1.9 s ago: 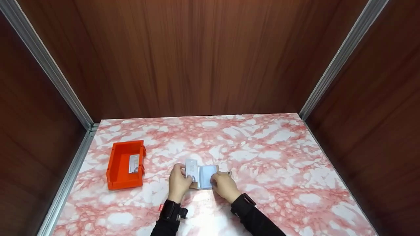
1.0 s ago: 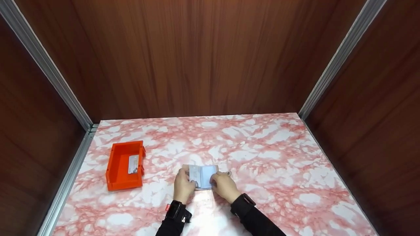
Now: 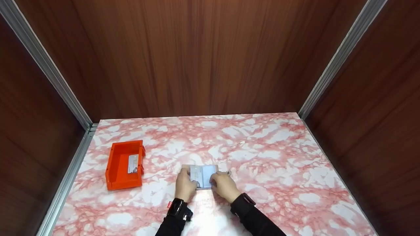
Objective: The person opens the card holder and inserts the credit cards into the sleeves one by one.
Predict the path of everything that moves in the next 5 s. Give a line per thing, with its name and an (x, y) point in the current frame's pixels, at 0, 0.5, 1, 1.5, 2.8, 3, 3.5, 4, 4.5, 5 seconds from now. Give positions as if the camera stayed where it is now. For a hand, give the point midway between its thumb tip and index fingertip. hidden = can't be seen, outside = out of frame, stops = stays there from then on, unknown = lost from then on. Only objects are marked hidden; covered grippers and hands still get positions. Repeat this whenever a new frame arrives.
silver credit card: (196, 175) (197, 175) (199, 175) (202, 176) (205, 176) (205, 176) stops
left hand: (196, 176) (197, 175) (198, 175) (199, 176) (202, 176) (203, 177) (203, 177) (205, 178) (207, 178) (200, 173)
right hand: (216, 182) (216, 182) (216, 182) (216, 182) (219, 176) stops

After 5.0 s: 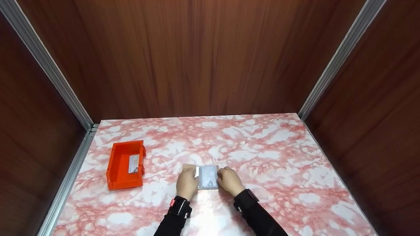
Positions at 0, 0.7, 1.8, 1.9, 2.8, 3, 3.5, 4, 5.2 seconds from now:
left hand: (200, 173) (187, 172) (187, 176) stops
right hand: (222, 175) (221, 174) (221, 169) (221, 168) (218, 162) (218, 163) (217, 163) (218, 163) (213, 160)

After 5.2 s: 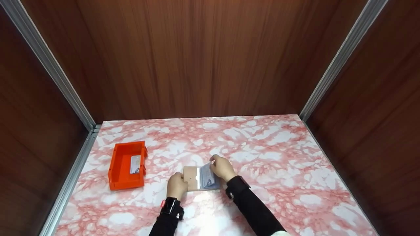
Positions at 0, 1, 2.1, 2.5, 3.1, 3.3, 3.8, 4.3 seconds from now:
silver credit card: (207, 176) (199, 177) (195, 177) stops
right hand: (214, 161) (203, 161) (210, 164) (215, 169) (218, 174) (219, 176) stops

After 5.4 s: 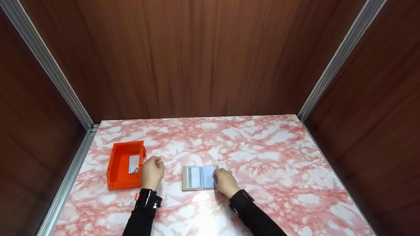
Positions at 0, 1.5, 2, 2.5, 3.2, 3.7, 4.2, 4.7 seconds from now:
left hand: (164, 159) (131, 160) (134, 165) (134, 163) stops

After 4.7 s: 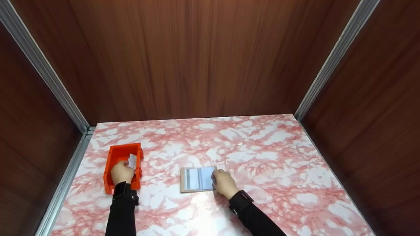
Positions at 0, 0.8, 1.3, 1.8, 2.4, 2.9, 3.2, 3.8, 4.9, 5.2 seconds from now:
silver credit card: (132, 162) (129, 162) (126, 156) (132, 151) (148, 152) (163, 158) (172, 162) (185, 165) (204, 170) (205, 171)
left hand: (132, 164) (126, 163) (124, 157) (129, 152) (145, 155) (160, 159) (169, 162) (182, 165) (202, 172) (202, 172)
right hand: (217, 179) (216, 179) (216, 179) (216, 179) (217, 178) (217, 179) (217, 178) (214, 170) (213, 164) (213, 165)

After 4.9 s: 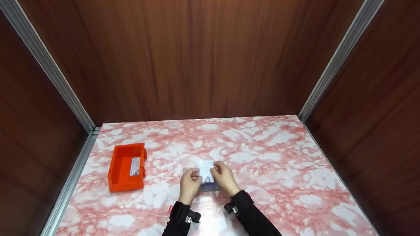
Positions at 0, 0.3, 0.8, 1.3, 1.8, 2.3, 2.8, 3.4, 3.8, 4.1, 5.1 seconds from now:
tan card holder with clear sleeves: (203, 186) (203, 186) (203, 186) (203, 186) (203, 186) (203, 186) (200, 181) (199, 181) stops
silver credit card: (207, 170) (208, 171) (208, 171) (209, 172) (210, 172) (209, 173) (208, 176) (207, 177) (207, 177) (206, 177) (203, 179)
left hand: (204, 172) (205, 172) (204, 172) (200, 171) (192, 170) (188, 173) (188, 175) (188, 178) stops
right hand: (215, 164) (215, 165) (216, 166) (217, 166) (218, 166) (217, 168) (216, 169) (215, 171) (215, 171) (215, 171) (212, 173)

